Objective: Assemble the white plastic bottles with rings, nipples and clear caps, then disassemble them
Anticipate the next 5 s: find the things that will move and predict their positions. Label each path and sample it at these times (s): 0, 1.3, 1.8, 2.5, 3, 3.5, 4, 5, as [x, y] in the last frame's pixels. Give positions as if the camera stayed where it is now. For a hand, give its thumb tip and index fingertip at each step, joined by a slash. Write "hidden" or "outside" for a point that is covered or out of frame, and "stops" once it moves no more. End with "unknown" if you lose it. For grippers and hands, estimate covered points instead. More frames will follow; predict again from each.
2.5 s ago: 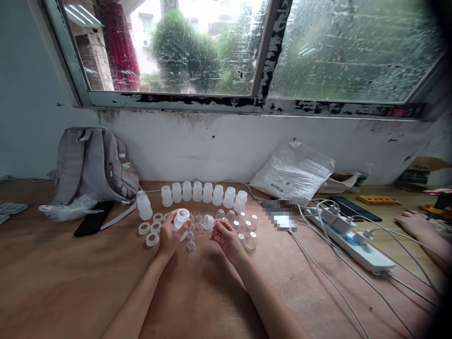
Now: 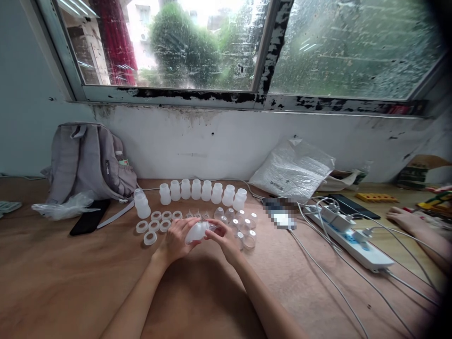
white plastic bottle: [194, 233] [194, 236] [196, 234] [207, 252] [209, 244] [193, 227] [189, 223] [194, 230]
white ring with nipple: [205, 229] [209, 231] [210, 228] [214, 232] [214, 233] [205, 220] [199, 217] [208, 226]
clear bottle cap: hidden hidden hidden hidden hidden [219, 221] [214, 233] [217, 226]
left hand: [200, 242]/[200, 220] [202, 244]/[198, 227] [203, 242]/[200, 225] [216, 245]/[216, 245] [218, 251]/[213, 235] [196, 230]/[193, 215] [190, 227]/[188, 212] [200, 237]/[198, 220]
right hand: [207, 231]/[207, 222] [214, 224]/[222, 234] [209, 228]/[210, 225] [213, 225]/[208, 225] [211, 227]/[213, 227] [222, 223]/[219, 214] [218, 230]/[211, 219] [221, 218]/[221, 225]

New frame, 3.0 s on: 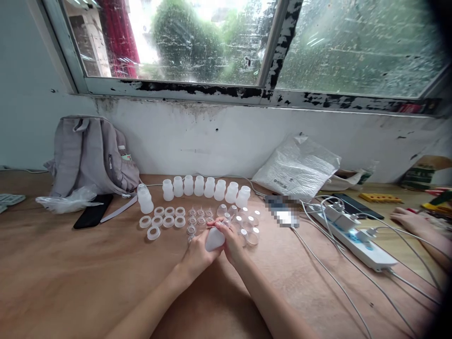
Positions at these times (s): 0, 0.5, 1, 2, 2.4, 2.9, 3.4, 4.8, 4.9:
white plastic bottle: [213, 240] [197, 223] [193, 219] [198, 226] [202, 240] [206, 240] [163, 208] [160, 193] [161, 192]
white ring with nipple: [219, 230] [209, 217] [203, 214] [213, 223] [216, 235] [218, 236] [159, 193] [162, 177] [160, 178]
clear bottle cap: hidden [223, 217] [218, 229] [221, 222] [223, 234] [224, 236] [158, 188] [163, 171] [159, 173]
left hand: [223, 247]/[217, 232] [200, 226]/[197, 211] [193, 223]/[192, 208] [204, 233]/[202, 216] [208, 248]/[208, 227] [208, 248]/[209, 228] [170, 206]/[162, 199] [167, 178]/[162, 175] [164, 179]/[159, 176]
right hand: [216, 223]/[217, 224] [226, 220]/[223, 210] [222, 227]/[214, 216] [226, 215]/[225, 222] [228, 221]/[223, 232] [231, 224]/[224, 234] [207, 223]/[202, 225] [208, 225]/[201, 233] [207, 226]/[201, 234]

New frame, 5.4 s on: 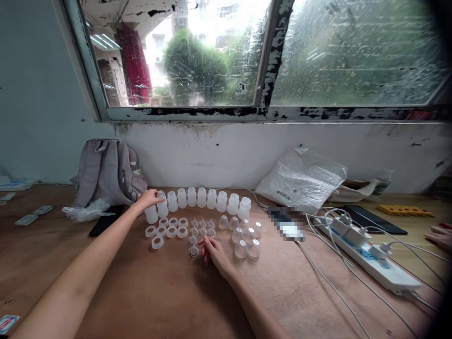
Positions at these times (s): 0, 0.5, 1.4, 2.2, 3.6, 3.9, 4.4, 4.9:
white screw ring: [182, 232] [182, 232] [182, 232] [182, 231] [209, 235] stops
clear silicone nipple: [194, 251] [194, 251] [194, 251] [204, 241] [210, 233] stops
left hand: [165, 199]/[159, 196] [164, 200]/[160, 192] [161, 199]/[161, 192] [187, 233]/[188, 231] [210, 241]/[208, 230] [211, 241]/[209, 229] [205, 241]/[207, 232] [205, 241]/[207, 233]
right hand: [205, 236]/[200, 245] [204, 236]/[200, 245] [203, 237]/[200, 243] [201, 243]/[203, 241] [215, 231]/[211, 231] [214, 233]/[213, 228] [210, 238]/[210, 233] [210, 239]/[211, 238]

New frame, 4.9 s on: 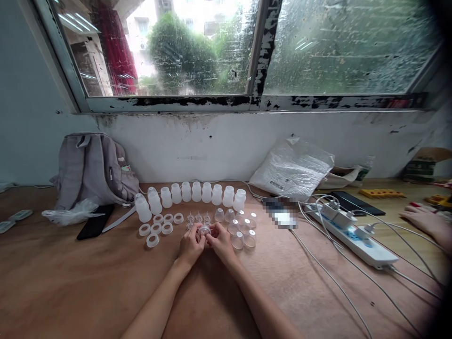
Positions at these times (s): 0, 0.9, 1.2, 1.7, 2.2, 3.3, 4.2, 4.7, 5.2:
left hand: [202, 236]/[204, 228] [201, 230]/[204, 230] [203, 231]/[204, 231] [203, 231]/[203, 234] [203, 231]/[202, 235] [203, 233]/[203, 230] [198, 224]/[202, 232] [199, 224]/[199, 220] [170, 194]/[167, 190]
right hand: [207, 234]/[208, 232] [206, 227]/[205, 232] [207, 228]/[206, 232] [206, 228]/[206, 231] [206, 229]/[205, 231] [206, 232]/[206, 230] [206, 229]/[208, 234] [211, 226]/[212, 231] [212, 226]/[213, 231]

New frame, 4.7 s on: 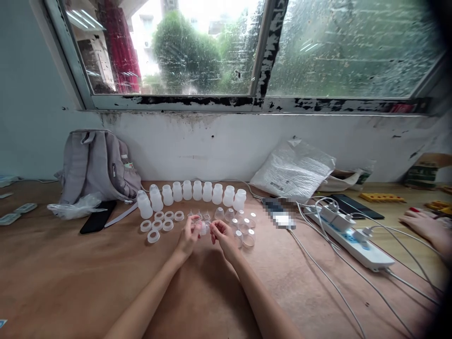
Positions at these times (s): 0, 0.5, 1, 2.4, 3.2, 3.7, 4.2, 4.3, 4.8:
white screw ring: [203, 229] [204, 230] [203, 228] [203, 226] [206, 230] [206, 228] [210, 234] [210, 236] [213, 233]
white plastic bottle: [167, 195] [168, 194] [177, 211] [191, 231] [194, 234] [198, 235] [200, 249] [199, 253] [206, 244]
left hand: [199, 222]/[199, 218] [172, 192]/[168, 188] [173, 208]/[173, 206] [191, 234]/[197, 221] [198, 240]/[199, 223] [207, 241]/[202, 226] [208, 239]/[215, 243] [210, 247]/[214, 250] [215, 250]/[213, 237]
right hand: [211, 224]/[212, 229] [212, 224]/[213, 229] [212, 222]/[213, 227] [211, 223]/[211, 221] [212, 222]/[215, 232] [209, 224]/[206, 225] [209, 227]/[204, 221] [207, 229]/[202, 227] [205, 228]/[207, 230]

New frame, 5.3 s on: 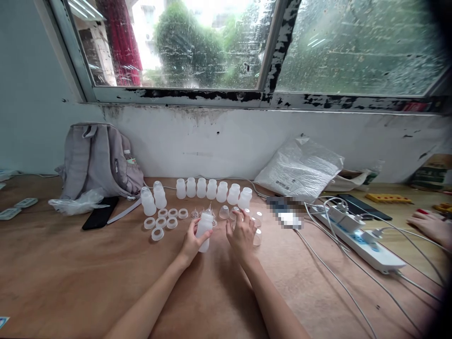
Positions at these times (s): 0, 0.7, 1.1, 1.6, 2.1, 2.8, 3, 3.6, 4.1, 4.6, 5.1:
white screw ring: [208, 218] [209, 218] [213, 221] [218, 226] [218, 224] [222, 237] [220, 237] [214, 243] [216, 242] [217, 244] [210, 244]
clear silicone nipple: [210, 210] [214, 212] [219, 216] [224, 222] [223, 220] [228, 235] [227, 236] [221, 245] [222, 244] [223, 246] [216, 247]
white plastic bottle: [203, 235] [201, 226] [203, 229] [207, 233] [206, 231] [208, 239] [205, 238] [197, 240] [200, 240] [201, 241] [197, 239]
clear bottle cap: [236, 222] [236, 225] [232, 213] [229, 217] [223, 214] [229, 235] [228, 234] [221, 245] [223, 242] [224, 243] [217, 245]
left hand: [211, 230]/[203, 219] [210, 232]/[203, 216] [210, 234]/[203, 222] [214, 240]/[208, 226] [213, 239]/[207, 226] [217, 251]/[212, 234] [214, 249]/[210, 234] [189, 218]/[199, 222] [196, 223]/[200, 233] [199, 224]/[203, 234] [192, 221]/[197, 229]
right hand: [230, 221]/[232, 212] [237, 225]/[236, 219] [237, 216]/[237, 210] [237, 215]/[237, 210] [230, 218]/[228, 214] [230, 216]/[224, 226] [230, 215]/[222, 227] [216, 223]/[211, 234] [217, 224]/[214, 235] [216, 228]/[215, 236] [209, 229]/[208, 237]

